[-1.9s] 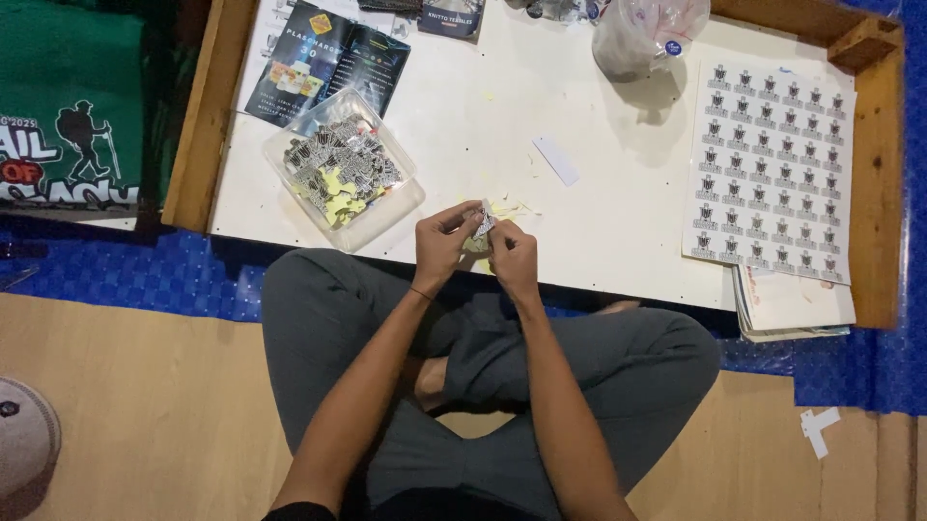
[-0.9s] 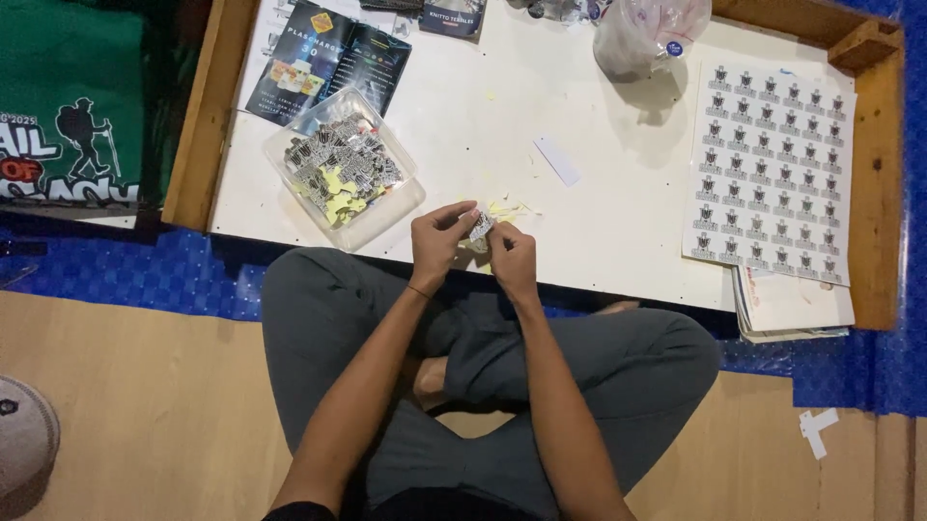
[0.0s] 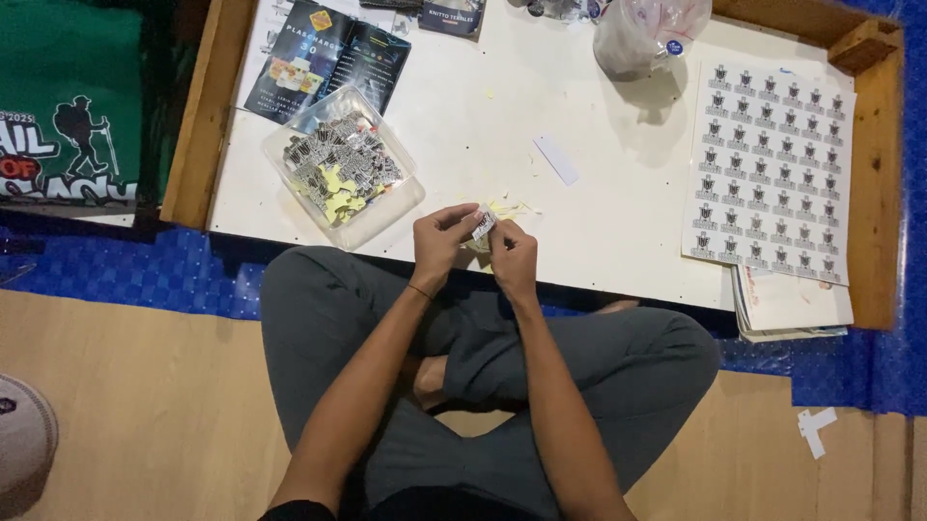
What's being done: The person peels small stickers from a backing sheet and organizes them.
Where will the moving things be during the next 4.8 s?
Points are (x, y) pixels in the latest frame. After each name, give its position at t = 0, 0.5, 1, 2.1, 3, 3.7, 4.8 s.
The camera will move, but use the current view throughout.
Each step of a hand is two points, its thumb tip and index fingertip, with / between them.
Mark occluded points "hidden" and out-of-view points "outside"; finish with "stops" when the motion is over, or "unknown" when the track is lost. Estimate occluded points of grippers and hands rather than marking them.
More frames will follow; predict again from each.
left hand: (485, 215)/(476, 205) (489, 218)/(479, 207) (486, 222)/(479, 210) (480, 222)/(478, 204) (482, 213)/(475, 230) (489, 220)/(479, 244) (475, 209)/(472, 232)
right hand: (490, 220)/(486, 250) (493, 219)/(492, 256) (495, 217)/(490, 252) (485, 223)/(491, 215) (498, 218)/(496, 235) (510, 210)/(496, 230) (491, 218)/(486, 252)

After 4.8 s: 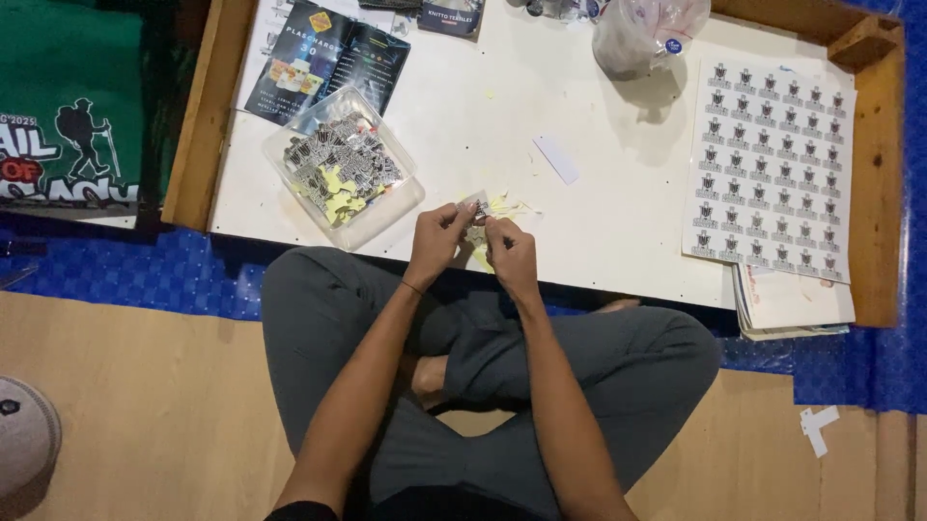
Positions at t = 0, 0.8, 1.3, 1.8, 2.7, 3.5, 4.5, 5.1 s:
left hand: (474, 208)/(471, 231) (474, 209)/(477, 224) (469, 208)/(470, 227) (476, 217)/(478, 225) (479, 216)/(478, 217) (471, 208)/(474, 207) stops
right hand: (490, 216)/(485, 251) (489, 216)/(485, 251) (490, 222)/(485, 248) (499, 217)/(499, 230) (492, 216)/(496, 230) (483, 215)/(481, 249) (485, 214)/(476, 236) (504, 215)/(495, 225)

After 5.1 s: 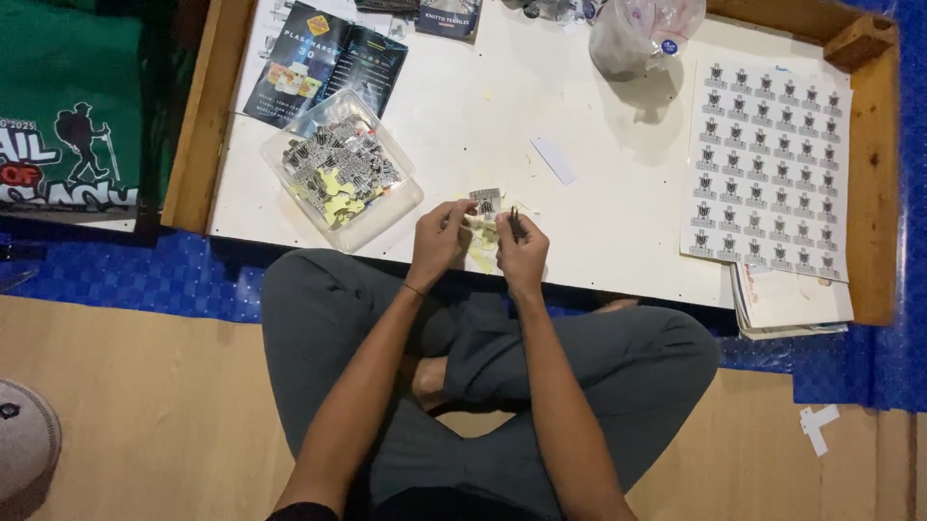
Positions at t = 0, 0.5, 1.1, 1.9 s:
left hand: (464, 205)/(476, 207) (481, 218)/(476, 213) stops
right hand: (504, 216)/(495, 225) (496, 217)/(493, 224) (494, 214)/(484, 242) (490, 221)/(483, 242)

